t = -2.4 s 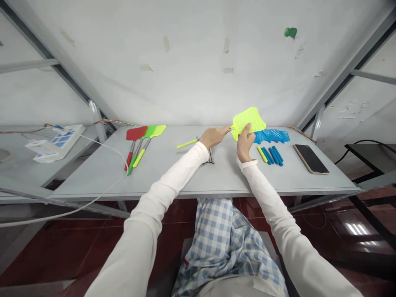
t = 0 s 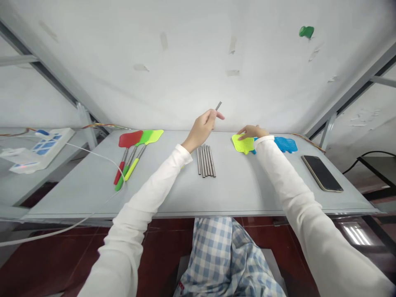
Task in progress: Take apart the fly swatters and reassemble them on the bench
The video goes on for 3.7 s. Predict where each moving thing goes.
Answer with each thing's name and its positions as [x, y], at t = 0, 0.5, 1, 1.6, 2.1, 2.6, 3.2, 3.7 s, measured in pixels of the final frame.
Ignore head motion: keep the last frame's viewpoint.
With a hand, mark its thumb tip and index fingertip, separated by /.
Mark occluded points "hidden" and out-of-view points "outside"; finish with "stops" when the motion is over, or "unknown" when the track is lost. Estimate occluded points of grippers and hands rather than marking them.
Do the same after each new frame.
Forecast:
yellow swatter head: [244, 144] [246, 151] stops
yellow handle grip: hidden [204, 182] [229, 156] [224, 152] [230, 159] [199, 151] [202, 150] [230, 152]
metal telescopic rod: [212, 116] [220, 156] [248, 140] [244, 146] [255, 141] [223, 157] [220, 160] [220, 163]
left hand: [216, 110]/[222, 120] [234, 126]/[226, 130] [233, 155]/[234, 159] [222, 152]/[223, 157] [229, 155]/[224, 167] [200, 151]/[204, 150] [203, 150]/[205, 150] [229, 157]/[228, 152]
right hand: [237, 139]/[238, 134] [232, 121]/[225, 131] [262, 113]/[256, 124] [254, 137]/[248, 139] [270, 114]/[264, 129] [219, 150]/[223, 137] [217, 148]/[219, 141] [234, 145]/[236, 146]

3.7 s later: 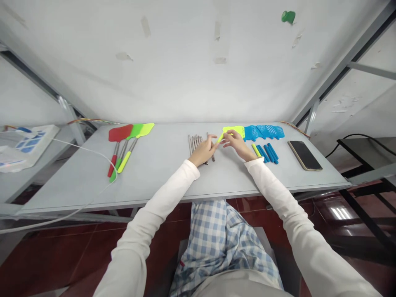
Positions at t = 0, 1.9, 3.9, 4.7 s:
yellow handle grip: [220, 139] [255, 149] stops
yellow swatter head: [146, 129] [146, 129] [276, 96] [230, 131]
yellow handle grip: [124, 162] [124, 162] [191, 197] [216, 164]
metal telescopic rod: [134, 144] [139, 147] [205, 156] [210, 132]
left hand: [219, 145]/[219, 140] [145, 145]/[143, 140] [220, 129]/[217, 137] [213, 115]/[213, 116]
right hand: [223, 133]/[225, 134] [224, 140]/[222, 138] [272, 94]/[268, 97] [223, 124]/[229, 126]

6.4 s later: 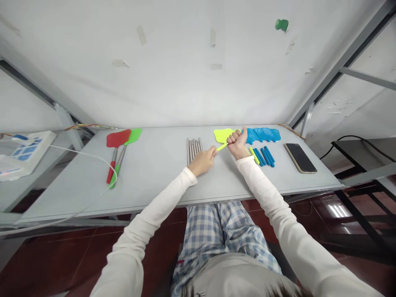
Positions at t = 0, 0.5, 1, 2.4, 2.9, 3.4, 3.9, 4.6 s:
yellow handle grip: [220, 148] [183, 146] [195, 144] [237, 147] [236, 147] [236, 148] [236, 148] hidden
metal telescopic rod: [238, 137] [223, 143] [203, 153] stops
green swatter head: [135, 135] [135, 135] [135, 135] [135, 135] [135, 135] [135, 135] [135, 135] [229, 139]
green handle grip: [114, 175] [114, 175] [114, 175] [114, 175] [114, 175] [114, 175] [130, 173] [156, 171]
metal telescopic rod: [122, 154] [122, 154] [122, 154] [122, 154] [122, 154] [122, 154] [124, 155] [192, 156]
left hand: [217, 151]/[216, 156] [184, 150]/[188, 151] [198, 153]/[191, 139] unknown
right hand: [243, 126]/[240, 138] [224, 123]/[225, 128] [201, 141]/[200, 147] [238, 153]/[236, 152] [238, 154]/[236, 152] [237, 155]/[236, 154] [237, 155]/[235, 154] [234, 142]/[227, 137]

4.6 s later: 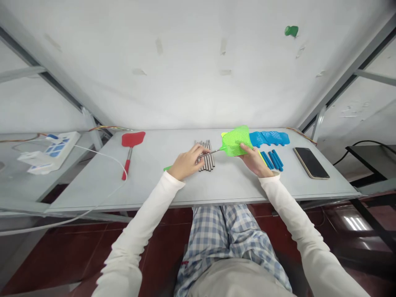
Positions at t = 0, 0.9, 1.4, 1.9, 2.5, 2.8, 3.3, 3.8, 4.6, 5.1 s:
green swatter head: [236, 141] [248, 136] [242, 130] [340, 112] [238, 134] [238, 139] stops
green handle grip: [168, 169] [167, 167] [170, 166] [150, 181] [165, 175] [173, 172] [193, 177] [221, 148] [223, 147] [210, 151]
metal telescopic rod: [201, 157] [207, 153] [205, 152] [183, 164] [191, 130] [192, 139] [210, 142] [241, 128] [241, 135] [249, 131]
left hand: [203, 158]/[209, 153] [211, 153]/[210, 155] [223, 146]/[219, 147] [202, 152]/[200, 155] [200, 124]/[203, 124] [202, 127]/[206, 123] [220, 129]/[213, 123] [221, 153]/[223, 156] [223, 150]/[221, 152] [211, 148]/[207, 157]
right hand: [241, 144]/[235, 139] [254, 137]/[251, 137] [250, 132]/[248, 131] [335, 109]/[331, 108] [238, 126]/[243, 123] [238, 133]/[240, 131] [219, 124]/[217, 132] [262, 105]/[255, 115] [251, 125]/[243, 136] [259, 108]/[256, 124]

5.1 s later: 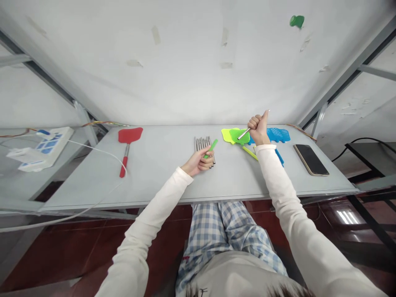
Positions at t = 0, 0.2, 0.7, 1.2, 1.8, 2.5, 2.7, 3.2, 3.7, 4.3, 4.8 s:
green handle grip: [211, 148] [201, 140] [215, 147] [239, 149] [248, 150] [249, 152] hidden hidden hidden [249, 154] [249, 154]
metal telescopic rod: [251, 128] [230, 144] [215, 156] stops
red swatter head: [130, 134] [130, 134] [130, 134] [130, 134] [130, 134] [145, 135] [195, 126] [247, 126] [250, 115] [269, 100] [249, 110]
red handle grip: [123, 167] [123, 167] [123, 167] [123, 167] [123, 167] [125, 176] [136, 174] [184, 167] hidden hidden [186, 211]
metal telescopic rod: [127, 150] [127, 150] [127, 150] [127, 150] [127, 150] [135, 153] [174, 147] [211, 149] [216, 145] [228, 137] [221, 159]
left hand: [212, 145]/[207, 155] [202, 139]/[208, 142] [219, 149]/[215, 139] [216, 154]/[218, 147] [215, 157]/[216, 151] [138, 151]/[132, 150] [175, 149]/[175, 144] [215, 146]/[210, 145] [228, 134]/[227, 137] [221, 141]/[217, 150] [240, 128]/[236, 137]
right hand: [260, 105]/[257, 121] [230, 127]/[230, 128] [218, 140]/[218, 147] [238, 151]/[240, 147] [250, 151]/[251, 147] [246, 156]/[245, 153] [230, 151]/[228, 147] [248, 122]/[244, 122] [251, 114]/[245, 113] [275, 96]/[267, 97] [253, 104]/[248, 107]

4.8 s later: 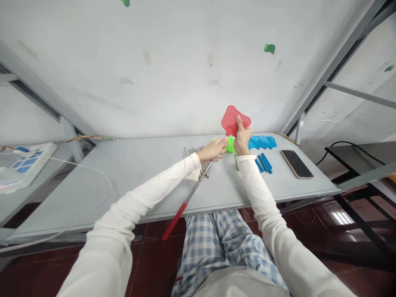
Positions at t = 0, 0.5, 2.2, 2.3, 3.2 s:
red swatter head: [236, 121] hidden [220, 145] stops
red handle grip: [174, 221] [167, 224] [190, 150] [192, 149] [212, 161]
metal telescopic rod: [206, 169] [196, 167] [224, 142] [225, 142] [228, 144]
left hand: [229, 137]/[225, 146] [216, 135]/[212, 145] [196, 150]/[197, 148] [200, 149]/[202, 148] [218, 157]/[214, 165]

